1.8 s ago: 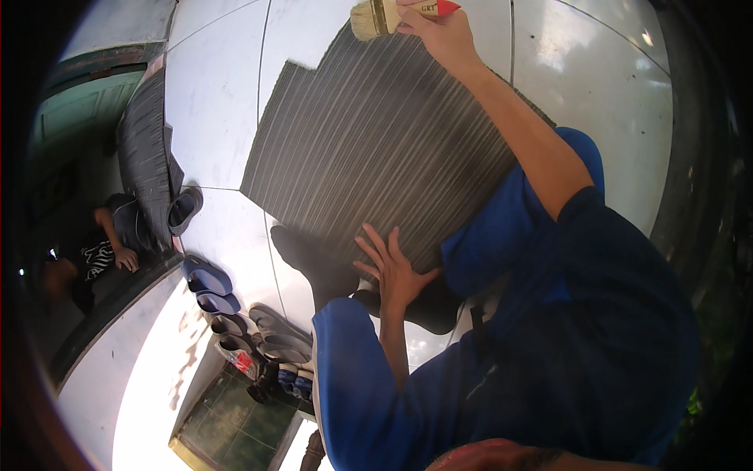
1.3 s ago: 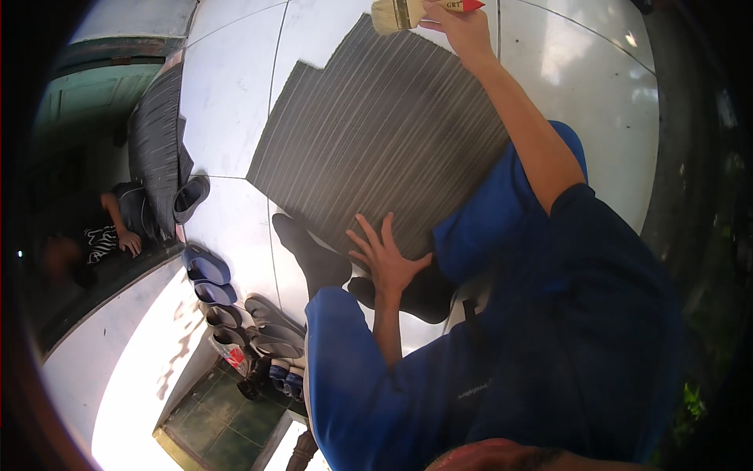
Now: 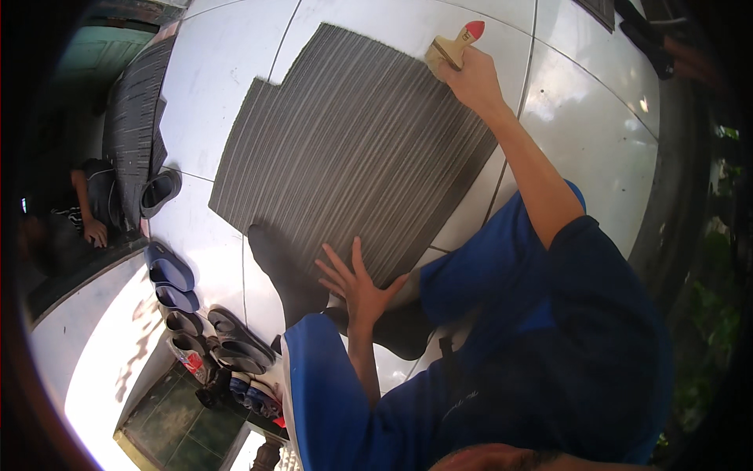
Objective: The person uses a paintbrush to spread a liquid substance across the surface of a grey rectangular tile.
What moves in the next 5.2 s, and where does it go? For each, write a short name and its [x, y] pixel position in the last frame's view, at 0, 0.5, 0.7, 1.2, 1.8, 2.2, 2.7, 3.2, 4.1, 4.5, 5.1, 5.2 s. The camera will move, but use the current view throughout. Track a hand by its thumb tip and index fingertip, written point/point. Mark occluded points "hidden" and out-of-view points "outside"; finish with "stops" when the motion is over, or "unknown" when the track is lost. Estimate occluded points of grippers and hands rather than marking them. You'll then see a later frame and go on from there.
wooden paintbrush with red-tipped handle: [452, 51] [447, 53] [393, 142] [386, 149] [384, 127] [388, 140] [377, 149] [380, 134] [429, 68] [431, 51] [437, 60] [391, 106]
right hand: [429, 67]/[444, 67] [429, 71]/[445, 72] [395, 153]/[410, 143] [385, 158]/[394, 144] [391, 131]/[376, 113] [391, 143]/[398, 130] [389, 142]/[371, 122] [388, 134]/[382, 116] [427, 82]/[422, 68] [423, 73]/[418, 56] [418, 76]/[424, 68] [392, 123]/[396, 112]

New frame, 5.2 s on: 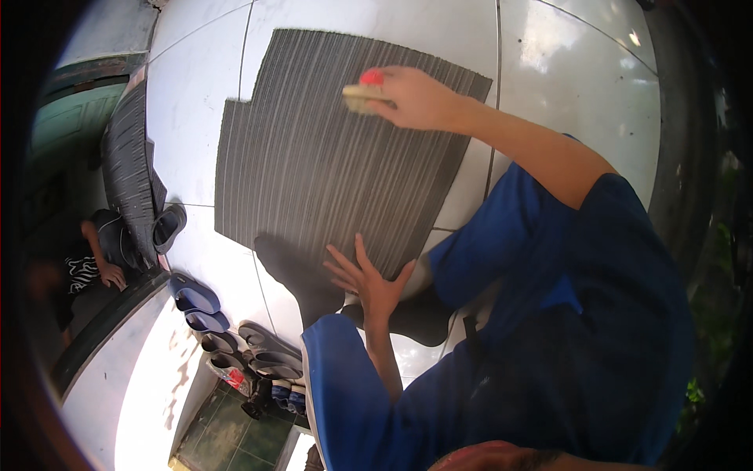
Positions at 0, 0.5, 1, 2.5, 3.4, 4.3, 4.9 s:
wooden paintbrush with red-tipped handle: [366, 92] [354, 131] [360, 115] [363, 105] [388, 55] [404, 30] [386, 38]
right hand: [370, 108]/[372, 97] [362, 135]/[352, 122] [364, 123]/[364, 112] [366, 129]/[372, 111] [379, 79]/[386, 60] [396, 47]/[395, 35] [373, 56]/[363, 46]

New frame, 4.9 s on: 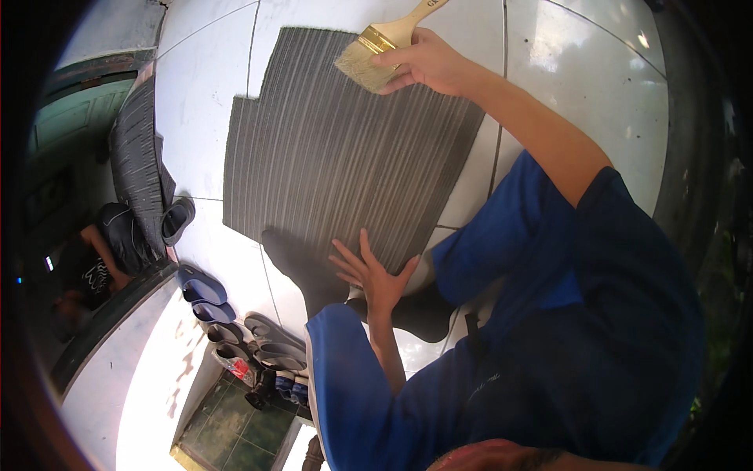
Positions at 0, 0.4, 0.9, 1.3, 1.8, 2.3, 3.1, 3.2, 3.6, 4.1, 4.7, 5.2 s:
wooden paintbrush with red-tipped handle: [387, 39] [377, 49] [377, 53] [375, 56] [374, 60] [374, 59] [377, 58] [376, 59] [383, 56] [374, 60] stops
right hand: [374, 58]/[365, 47] [369, 79]/[356, 61] [366, 84]/[355, 62] [367, 88]/[356, 65] [364, 91]/[356, 67] [364, 93]/[358, 66] [364, 92]/[358, 69] [364, 92]/[358, 70] [365, 93]/[361, 67] [364, 94]/[358, 66] [363, 95]/[358, 66] [363, 97]/[357, 73]

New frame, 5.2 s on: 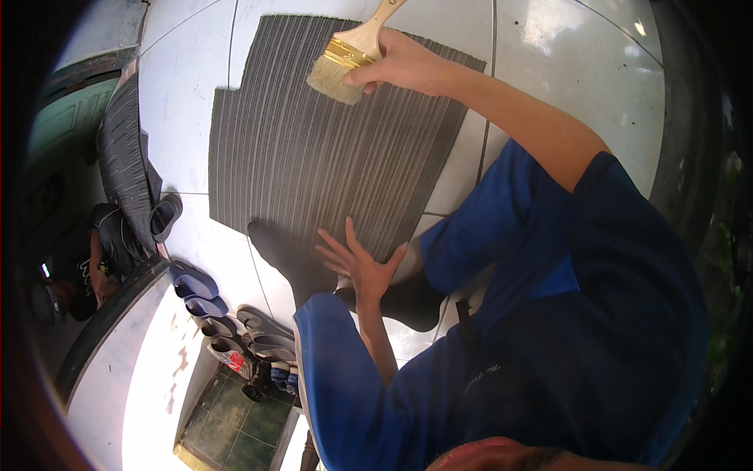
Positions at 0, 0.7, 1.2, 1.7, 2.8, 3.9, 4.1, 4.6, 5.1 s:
wooden paintbrush with red-tipped handle: [356, 45] [365, 33] [395, 21] [386, 31] [421, 10] [390, 126] [439, 21] [420, 33] [416, 79]
right hand: [346, 81]/[340, 57] [362, 64]/[361, 32] [391, 40]/[394, 19] [383, 62]/[374, 51] [403, 31]/[401, 12] [392, 119]/[383, 97] [422, 38]/[421, 20] [422, 54]/[411, 35] [416, 83]/[420, 66]

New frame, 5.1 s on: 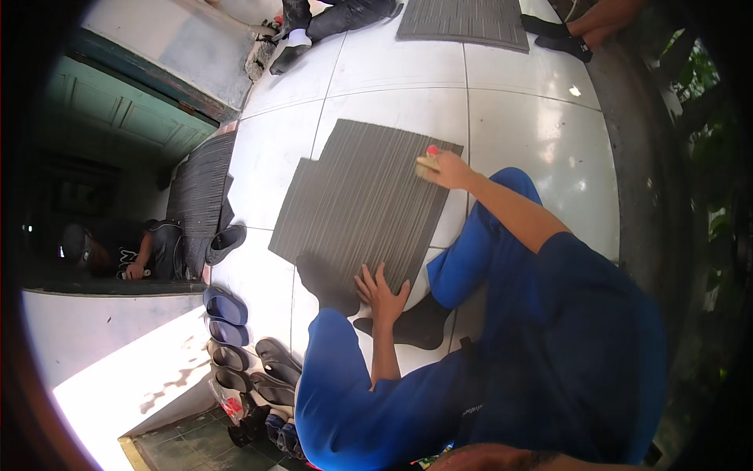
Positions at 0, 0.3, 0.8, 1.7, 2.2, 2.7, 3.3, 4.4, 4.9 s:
wooden paintbrush with red-tipped handle: [428, 162] [447, 127] [450, 129] [437, 143] [425, 176] [432, 166] [440, 138] [437, 142] [432, 148]
right hand: [428, 164]/[431, 155] [439, 142]/[445, 134] [447, 142]/[444, 133] [437, 156]/[433, 150] [434, 178]/[435, 171] [437, 176]/[436, 168] [436, 154]/[437, 147] [437, 158]/[436, 148] [429, 165]/[435, 156]

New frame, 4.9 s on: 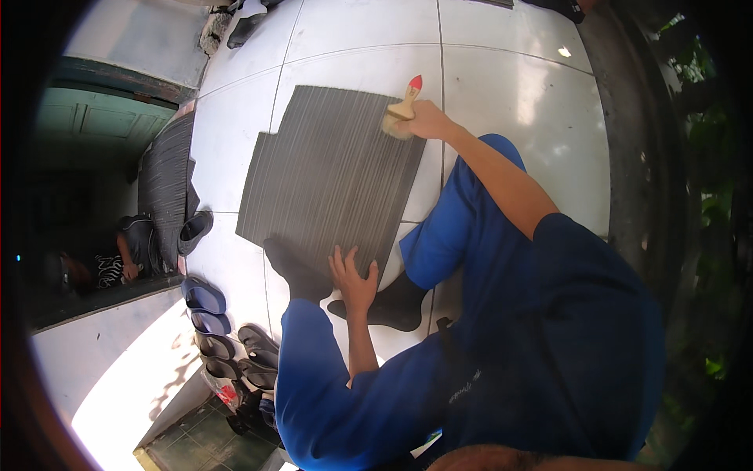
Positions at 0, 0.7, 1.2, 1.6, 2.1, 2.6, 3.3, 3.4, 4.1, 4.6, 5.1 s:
wooden paintbrush with red-tipped handle: [402, 110] [419, 90] [424, 82] [429, 90] [436, 78] [419, 94] [389, 134] [402, 106] [411, 83] [417, 77] [408, 82]
right hand: [399, 129]/[407, 119] [409, 101]/[412, 94] [409, 91]/[421, 85] [416, 108]/[422, 101] [428, 89]/[429, 77] [406, 108]/[407, 101] [384, 133]/[376, 125] [392, 109]/[388, 100] [402, 85]/[403, 82] stops

